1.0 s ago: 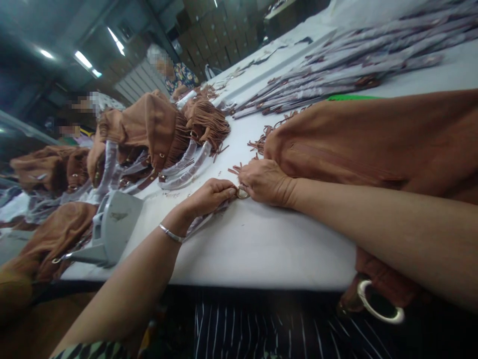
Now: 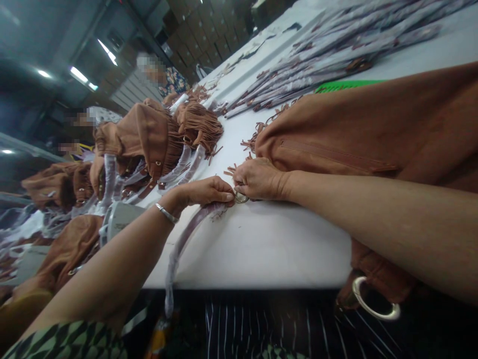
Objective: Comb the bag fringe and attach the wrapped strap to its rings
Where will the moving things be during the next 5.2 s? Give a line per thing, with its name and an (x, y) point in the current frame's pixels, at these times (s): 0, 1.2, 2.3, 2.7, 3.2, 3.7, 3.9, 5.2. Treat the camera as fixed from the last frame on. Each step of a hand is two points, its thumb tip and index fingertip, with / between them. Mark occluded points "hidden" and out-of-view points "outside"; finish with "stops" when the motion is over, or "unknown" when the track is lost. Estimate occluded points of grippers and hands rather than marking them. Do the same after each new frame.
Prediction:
brown suede fringed bag: (373, 140) (339, 138) (322, 143) (318, 143) (308, 143) (315, 138) (320, 140) (320, 143)
plastic-wrapped brown strap: (183, 240) (196, 223) (195, 219) (192, 217) (149, 226) (152, 231) (152, 231) (190, 224)
left hand: (234, 200)/(230, 206) (229, 182)/(228, 188) (226, 179)/(227, 189) (227, 183)/(230, 189) (225, 191)/(225, 196) (229, 193)/(225, 198) (228, 192)/(226, 198) (229, 196)/(224, 203)
right hand: (238, 187)/(240, 187) (243, 191)/(232, 179) (238, 189)/(240, 182) (238, 190)/(240, 186) (240, 194)/(242, 190) (242, 194)/(244, 191) (241, 190)/(241, 188) (233, 186)/(240, 187)

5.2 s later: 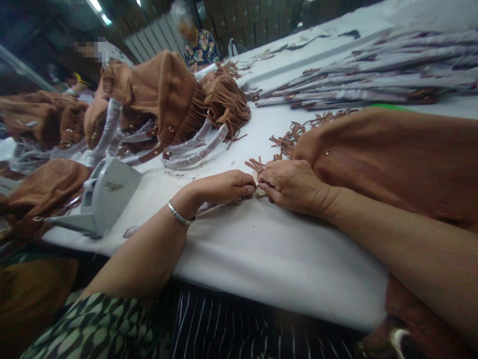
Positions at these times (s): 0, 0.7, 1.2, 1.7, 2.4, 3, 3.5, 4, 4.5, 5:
brown suede fringed bag: (396, 168) outside (463, 169) (439, 168) (450, 164) (453, 161) outside (421, 160) (433, 172) (416, 169)
plastic-wrapped brown strap: (202, 209) hidden hidden hidden hidden hidden hidden (163, 202) (161, 198) (160, 195)
left hand: (253, 191)/(244, 197) (263, 180)/(247, 186) (250, 177)/(253, 182) (243, 188)/(246, 191) (260, 192)/(254, 190) (262, 187)/(257, 191) (254, 176)/(253, 182) (253, 188)/(249, 192) (254, 188)/(253, 191) (263, 182)/(261, 184)
right hand: (262, 182)/(265, 185) (268, 175)/(268, 175) (269, 175)/(268, 175) (266, 187)/(266, 185) (269, 185)/(271, 185) (274, 181)/(271, 183) (270, 174)/(271, 176) (268, 184)/(273, 187) (266, 185)/(271, 187) (271, 179)/(275, 181)

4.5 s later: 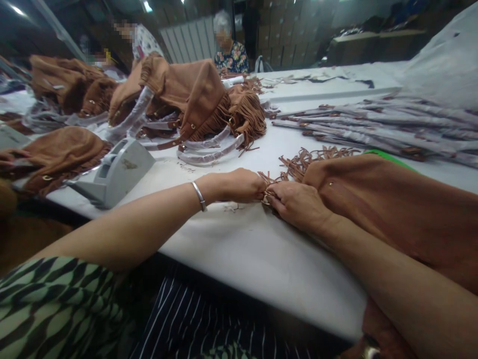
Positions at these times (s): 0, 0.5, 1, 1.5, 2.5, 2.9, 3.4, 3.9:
brown suede fringed bag: (396, 214) (387, 210) (396, 208) (450, 224) (469, 223) (427, 221) (315, 176) (284, 172)
plastic-wrapped brown strap: (178, 187) (177, 184) (177, 180) (208, 171) (205, 191) (204, 164) (209, 179) (187, 163)
left hand: (258, 196)/(257, 199) (268, 193)/(264, 194) (267, 187)/(266, 191) (280, 196)/(268, 181) (284, 177)/(277, 171) (264, 186)/(265, 180) (162, 136)/(170, 138) (151, 142)/(159, 144)
right hand: (270, 196)/(273, 199) (274, 192)/(277, 195) (276, 187)/(274, 192) (282, 182)/(286, 190) (292, 166)/(287, 172) (280, 186)/(275, 186) (238, 177)/(240, 170) (203, 172)/(210, 176)

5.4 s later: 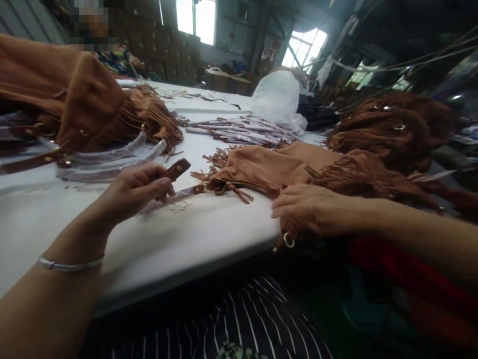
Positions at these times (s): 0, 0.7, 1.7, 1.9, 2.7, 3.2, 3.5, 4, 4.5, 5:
brown suede fringed bag: (273, 175) (262, 178) (253, 176) (252, 175) (252, 173) (255, 172) stops
plastic-wrapped brown strap: (166, 198) (158, 172) (175, 161) (178, 160) (177, 162) (184, 159) stops
left hand: (174, 184)/(172, 188) (157, 166)/(154, 169) (189, 179)/(185, 188) (189, 177)/(186, 187) (188, 179)/(184, 189) (193, 174)/(191, 184) (199, 180)/(189, 186) (199, 177)/(193, 190) (202, 179)/(192, 187) (205, 178)/(195, 187)
right hand: (295, 217)/(271, 220) (210, 192)/(203, 170) (193, 192)/(186, 178) (194, 192)/(188, 177) (196, 196)/(198, 191) (198, 190)/(200, 184) (202, 198)/(192, 177) (202, 191)/(199, 180) (204, 191)/(208, 189) (205, 193)/(203, 183)

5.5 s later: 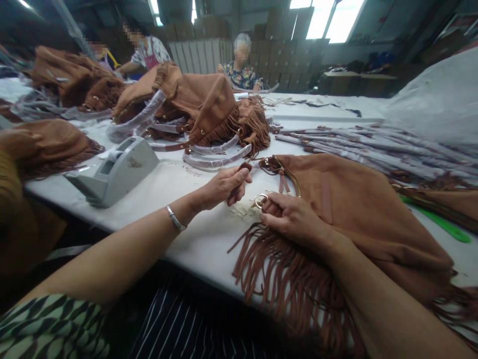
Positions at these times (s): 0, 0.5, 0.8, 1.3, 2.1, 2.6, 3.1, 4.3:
brown suede fringed bag: (355, 219) (344, 217) (342, 217) (347, 217) (350, 220) (349, 220) (344, 218) (341, 214)
plastic-wrapped brown strap: (249, 167) (245, 177) (246, 175) (245, 175) (247, 178) (247, 180) stops
left hand: (253, 173)/(250, 183) (246, 196)/(248, 205) (259, 194)/(247, 199) (260, 207)/(249, 207) (260, 203)/(254, 215) (258, 211)/(250, 219) (254, 213)/(245, 220) (255, 212)/(252, 220)

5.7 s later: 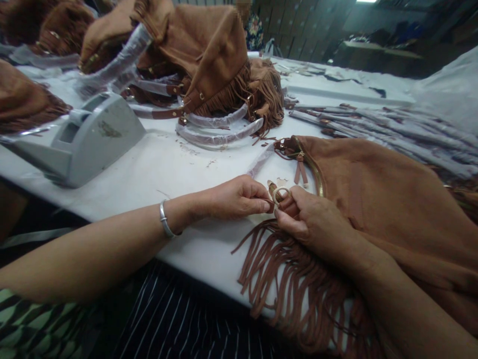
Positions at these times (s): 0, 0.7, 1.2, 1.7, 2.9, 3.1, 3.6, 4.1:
brown suede fringed bag: (385, 219) (386, 219) (383, 219) (381, 221) (389, 228) (401, 231) (399, 227) (396, 224)
plastic-wrapped brown strap: (257, 167) (258, 165) (257, 167) (256, 158) (263, 164) (267, 160) (262, 165) (260, 165)
left hand: (270, 211)/(269, 216) (271, 208)/(273, 215) (271, 210)/(267, 219) (271, 181)/(268, 189) (282, 196)/(266, 202) (278, 183)/(267, 198) (275, 205)/(259, 216) (273, 205)/(274, 210)
right hand: (278, 211)/(287, 208) (280, 209)/(291, 207) (278, 213)/(287, 206) (276, 219)/(280, 211) (274, 218)/(278, 217) (286, 208)/(289, 211) (284, 208)/(287, 210) (283, 207)/(287, 208)

